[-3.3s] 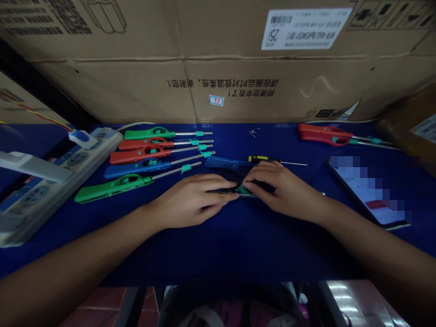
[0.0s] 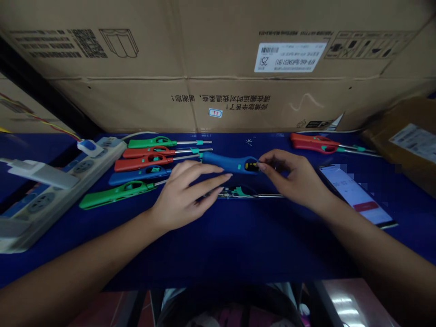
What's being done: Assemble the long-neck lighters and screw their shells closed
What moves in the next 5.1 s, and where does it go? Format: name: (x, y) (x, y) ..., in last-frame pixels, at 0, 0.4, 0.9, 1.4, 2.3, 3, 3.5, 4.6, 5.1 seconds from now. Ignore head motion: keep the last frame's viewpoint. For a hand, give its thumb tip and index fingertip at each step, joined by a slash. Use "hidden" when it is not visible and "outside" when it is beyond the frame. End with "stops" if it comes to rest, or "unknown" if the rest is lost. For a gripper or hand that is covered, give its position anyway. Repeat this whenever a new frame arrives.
blue lighter shell half: (234, 164) (230, 188) (231, 191) (232, 193) (232, 187) (231, 191) (230, 190) (230, 178) (223, 178)
left hand: (219, 190)/(232, 179) (223, 196)/(231, 180) (224, 198)/(233, 186) (224, 202)/(234, 188) (221, 196)/(225, 184) (221, 199)/(227, 188) (221, 199)/(226, 187) (221, 192)/(230, 182) (219, 201)/(238, 198)
right hand: (259, 166)/(258, 168) (249, 186)/(246, 185) (249, 198)/(243, 189) (251, 196)/(244, 188) (251, 195)/(241, 186) (251, 194)/(241, 191) (252, 193)/(243, 187) (251, 194)/(250, 196) (251, 194)/(248, 198)

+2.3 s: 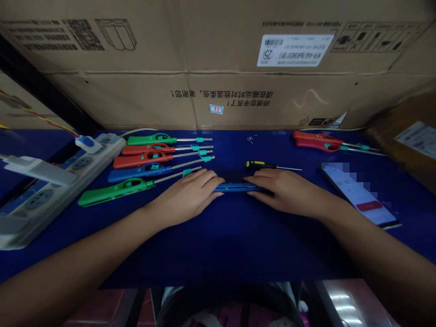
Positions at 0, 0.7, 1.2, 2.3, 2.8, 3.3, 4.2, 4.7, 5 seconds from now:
blue lighter shell half: (232, 185) (232, 189) (231, 188) (230, 176) (224, 176) stops
left hand: (221, 194)/(225, 182) (221, 197)/(228, 187) (221, 197)/(226, 185) (221, 191)/(231, 181) (220, 199)/(238, 196) (219, 203)/(235, 201) (220, 202)/(239, 200) (220, 203)/(232, 198) (220, 198)/(230, 191)
right hand: (251, 193)/(241, 184) (252, 193)/(241, 189) (253, 192)/(244, 185) (252, 193)/(250, 194) (251, 192)/(249, 196) (251, 194)/(250, 200) (254, 207)/(246, 209) (249, 212)/(234, 202) (249, 208)/(235, 202)

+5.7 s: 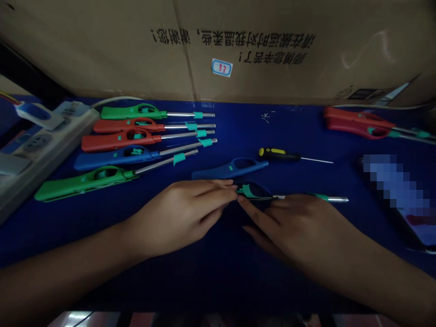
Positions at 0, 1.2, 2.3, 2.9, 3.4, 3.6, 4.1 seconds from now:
left hand: (224, 204)/(239, 199) (214, 204)/(240, 200) (221, 203)/(240, 195) (268, 195)/(265, 192) (265, 193)/(259, 195) (265, 195)/(258, 196) (268, 197)/(261, 198)
right hand: (256, 225)/(241, 198) (292, 198)/(291, 203) (278, 194)/(271, 197) (278, 189)/(265, 188) (277, 191)/(266, 186) (278, 192)/(267, 183) (274, 195)/(273, 197)

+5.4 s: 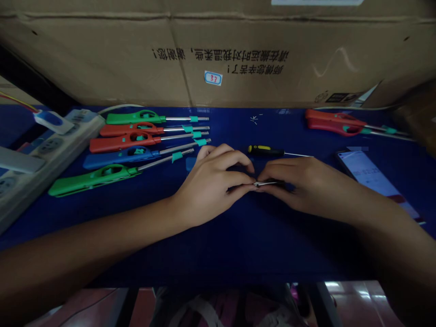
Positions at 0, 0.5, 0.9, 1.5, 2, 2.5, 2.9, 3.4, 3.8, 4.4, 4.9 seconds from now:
open long-neck lighter body with green trigger: (244, 185) (243, 183) (241, 184) (241, 185) (241, 186) (239, 184) (236, 184) stops
left hand: (254, 185)/(254, 188) (252, 184)/(250, 186) (253, 183)/(250, 184) (254, 186)/(251, 186) (249, 189)/(255, 180) (244, 185)/(249, 179) (244, 185)/(247, 179) (243, 186)/(249, 177) (244, 186)/(248, 184) (247, 182)/(249, 185) (249, 184)/(250, 185)
right hand: (261, 187)/(260, 189) (264, 188)/(257, 188) (258, 184)/(256, 185) (254, 187)/(261, 190) (259, 185)/(268, 187) (256, 184)/(261, 185) (254, 183)/(254, 185) (256, 184)/(251, 189) (260, 181)/(251, 187) (261, 179)/(253, 183) (263, 182)/(258, 188)

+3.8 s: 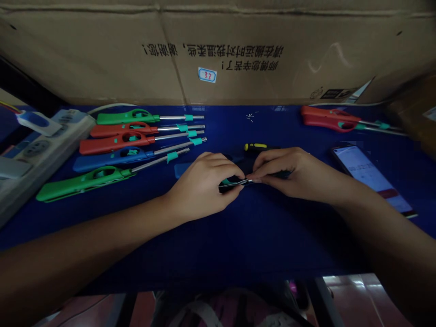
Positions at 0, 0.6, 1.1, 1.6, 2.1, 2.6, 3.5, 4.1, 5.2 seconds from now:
left hand: (241, 185)/(245, 183) (244, 180)/(246, 184) (247, 183)/(247, 184) (245, 187)/(247, 185) (216, 181)/(220, 181) (215, 191)/(225, 189) (214, 198)/(222, 194) (210, 198)/(220, 192) (210, 194)/(223, 191)
right hand: (257, 179)/(248, 186) (258, 177)/(250, 182) (260, 180)/(255, 186) (259, 183)/(255, 192) (254, 180)/(252, 183) (248, 184)/(252, 187) (249, 195)/(249, 198) (249, 202)/(236, 194) (244, 195)/(237, 196)

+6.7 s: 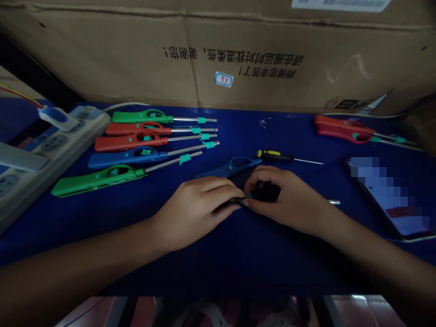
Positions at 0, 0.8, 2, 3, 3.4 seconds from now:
open long-neck lighter body with green trigger: (247, 196) (248, 196) (248, 194) (239, 189) (240, 190)
left hand: (238, 204)/(245, 200) (239, 205)/(246, 198) (232, 205)/(244, 203) (211, 175)/(211, 161) (208, 172)/(213, 162)
right hand: (249, 200)/(247, 197) (247, 198)/(245, 193) (264, 198)/(268, 196) (270, 173)/(260, 164) (264, 194)/(262, 185)

